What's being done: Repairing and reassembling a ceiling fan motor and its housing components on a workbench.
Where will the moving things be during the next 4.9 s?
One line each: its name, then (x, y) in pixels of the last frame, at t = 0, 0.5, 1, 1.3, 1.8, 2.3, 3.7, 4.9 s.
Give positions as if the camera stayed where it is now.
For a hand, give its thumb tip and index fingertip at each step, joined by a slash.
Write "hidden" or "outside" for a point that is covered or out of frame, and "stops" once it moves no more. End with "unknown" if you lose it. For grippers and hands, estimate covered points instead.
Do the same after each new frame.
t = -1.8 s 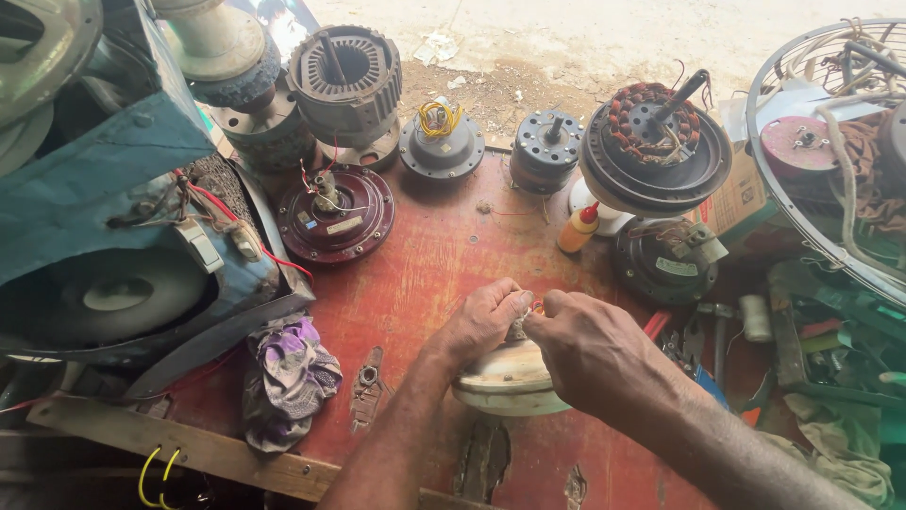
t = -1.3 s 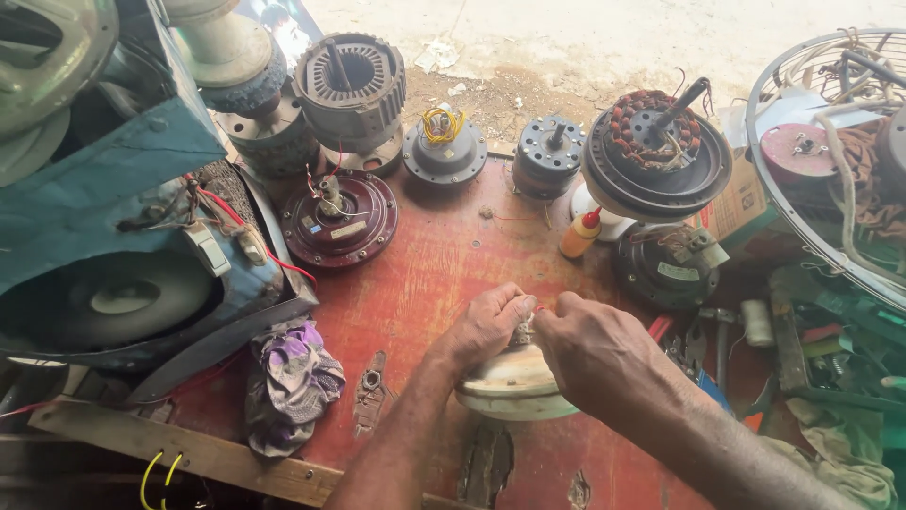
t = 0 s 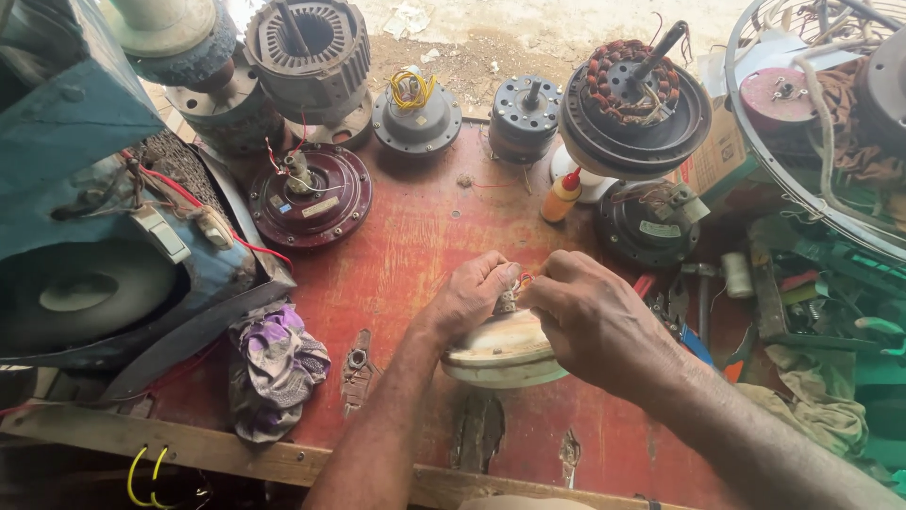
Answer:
small yellow-handled screwdriver: hidden (539, 309) (543, 300) (545, 306) hidden hidden hidden (528, 275)
left hand: (515, 267)/(517, 281) (514, 267)/(512, 281) (510, 268)/(510, 281) (511, 267)/(511, 280) (511, 267)/(511, 279) (512, 266)/(512, 279) (511, 268)/(511, 281) (498, 258)/(511, 275)
right hand: (540, 318)/(525, 302) (545, 318)/(529, 304) (542, 309)/(543, 300) (537, 315)/(537, 309) (537, 305)/(542, 306) (527, 304)/(537, 306) (536, 311)/(551, 317) (518, 294)/(508, 280)

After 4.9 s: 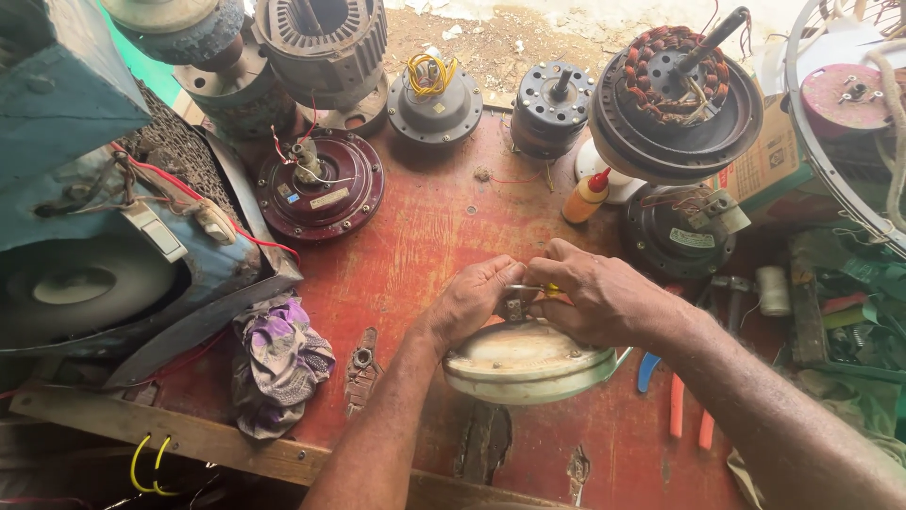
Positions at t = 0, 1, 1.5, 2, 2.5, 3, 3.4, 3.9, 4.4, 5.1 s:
small yellow-handled screwdriver: (549, 289) (579, 260) (544, 302) (591, 262) (555, 325) (545, 324) (542, 317) hidden hidden hidden
right hand: (538, 309)/(527, 292) (561, 281)/(561, 274) (543, 313)/(538, 303) (592, 282)/(579, 243) (565, 336)/(556, 316) (558, 341)/(552, 326) (561, 348)/(545, 330) (551, 340)/(540, 314) (553, 341)/(556, 341) (545, 349)/(521, 333)

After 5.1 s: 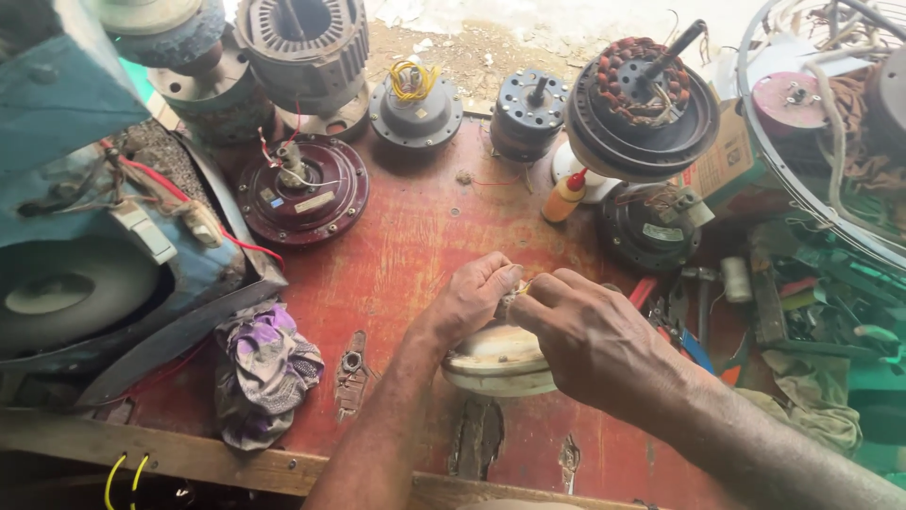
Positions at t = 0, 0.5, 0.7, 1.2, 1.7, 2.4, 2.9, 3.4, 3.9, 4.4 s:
cream ceiling fan motor housing: (507, 361) (498, 360) (500, 356) (504, 359) (517, 359) (512, 350) (493, 330) stops
small yellow-handled screwdriver: hidden hidden hidden hidden (542, 302) (588, 273) (560, 293) (581, 306) (577, 337) (526, 334)
capacitor with terminal block and wires: (507, 305) (505, 301) (504, 300) (505, 304) (502, 304) (497, 300) hidden hidden hidden (488, 338)
left hand: (516, 270)/(518, 286) (515, 266)/(519, 283) (513, 267)/(517, 282) (513, 270)/(516, 288) (511, 271)/(513, 287) (503, 267)/(506, 284) (512, 288)/(521, 278) (504, 314)/(504, 283) (508, 314)/(481, 291) (501, 303)/(498, 304)
right hand: (540, 335)/(517, 320) (545, 334)/(526, 317) (551, 320)/(542, 315) (553, 308)/(548, 304) (541, 312)/(522, 300) (569, 281)/(567, 285) (551, 302)/(538, 317) (559, 311)/(554, 310) (576, 351)/(572, 332) (536, 339)/(522, 330)

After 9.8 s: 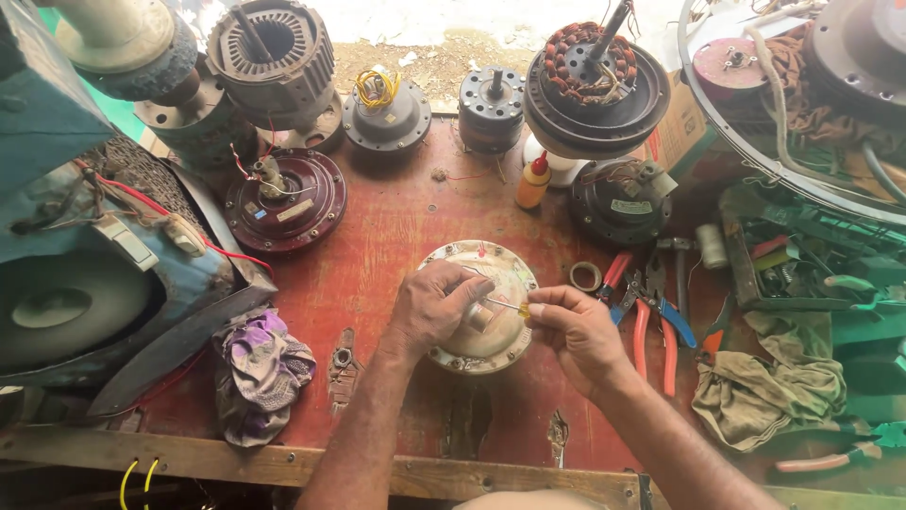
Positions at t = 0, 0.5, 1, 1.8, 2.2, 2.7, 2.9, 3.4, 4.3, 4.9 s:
small yellow-handled screwdriver: (520, 309) (514, 314) (511, 318) (564, 323) (494, 301) stops
roll of black tape: (585, 276) (585, 276) (585, 276) (585, 276) (585, 276) (585, 276) (577, 285) (520, 219) (411, 258) (337, 285)
capacitor with terminal block and wires: (478, 317) (478, 318) (476, 321) (471, 314) (471, 314) (471, 314) (471, 314) (471, 314) (471, 314) (493, 293)
left hand: (485, 285)/(482, 285) (485, 285)/(482, 284) (485, 288)/(483, 286) (475, 304)/(452, 267) (501, 308)/(493, 305) (513, 300)/(520, 305) (495, 284)/(499, 283) (381, 276)/(379, 274) (359, 271)/(357, 273) (479, 311)/(456, 260)
right hand: (538, 304)/(533, 298) (526, 318)/(517, 308) (523, 324)/(514, 305) (553, 379)/(551, 367) (547, 328)/(553, 319) (529, 306)/(519, 292) (562, 288)/(568, 263) (517, 232)/(513, 197) (415, 343)/(406, 330) (514, 298)/(508, 269)

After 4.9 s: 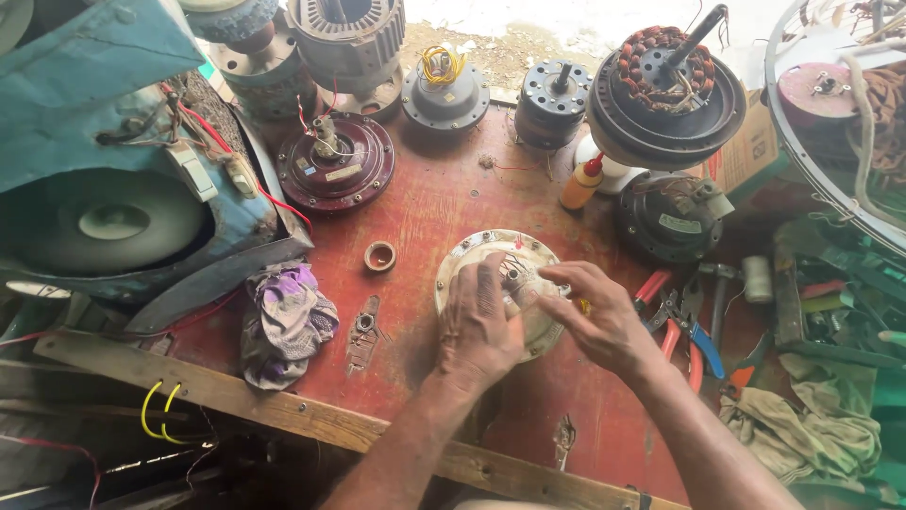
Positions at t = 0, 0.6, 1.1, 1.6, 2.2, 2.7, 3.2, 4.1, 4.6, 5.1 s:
capacitor with terminal block and wires: (532, 290) (494, 302) (463, 281) (399, 255) (353, 244) (389, 244) stops
left hand: (511, 306)/(498, 252) (510, 319)/(498, 284) (467, 289)/(474, 262) (396, 231)/(388, 224) (348, 213)/(343, 205) (385, 227)/(382, 211) (461, 274)/(456, 257) (513, 276)/(507, 263) (558, 179)/(536, 161) (590, 207)/(584, 172)
right hand: (550, 300)/(547, 270) (517, 286)/(521, 296) (536, 270)/(538, 251) (478, 280)/(477, 256) (488, 255)/(488, 261) (567, 252)/(568, 251) (576, 298)/(576, 305) (559, 316)/(569, 333) (691, 198)/(689, 196) (644, 207)/(637, 210)

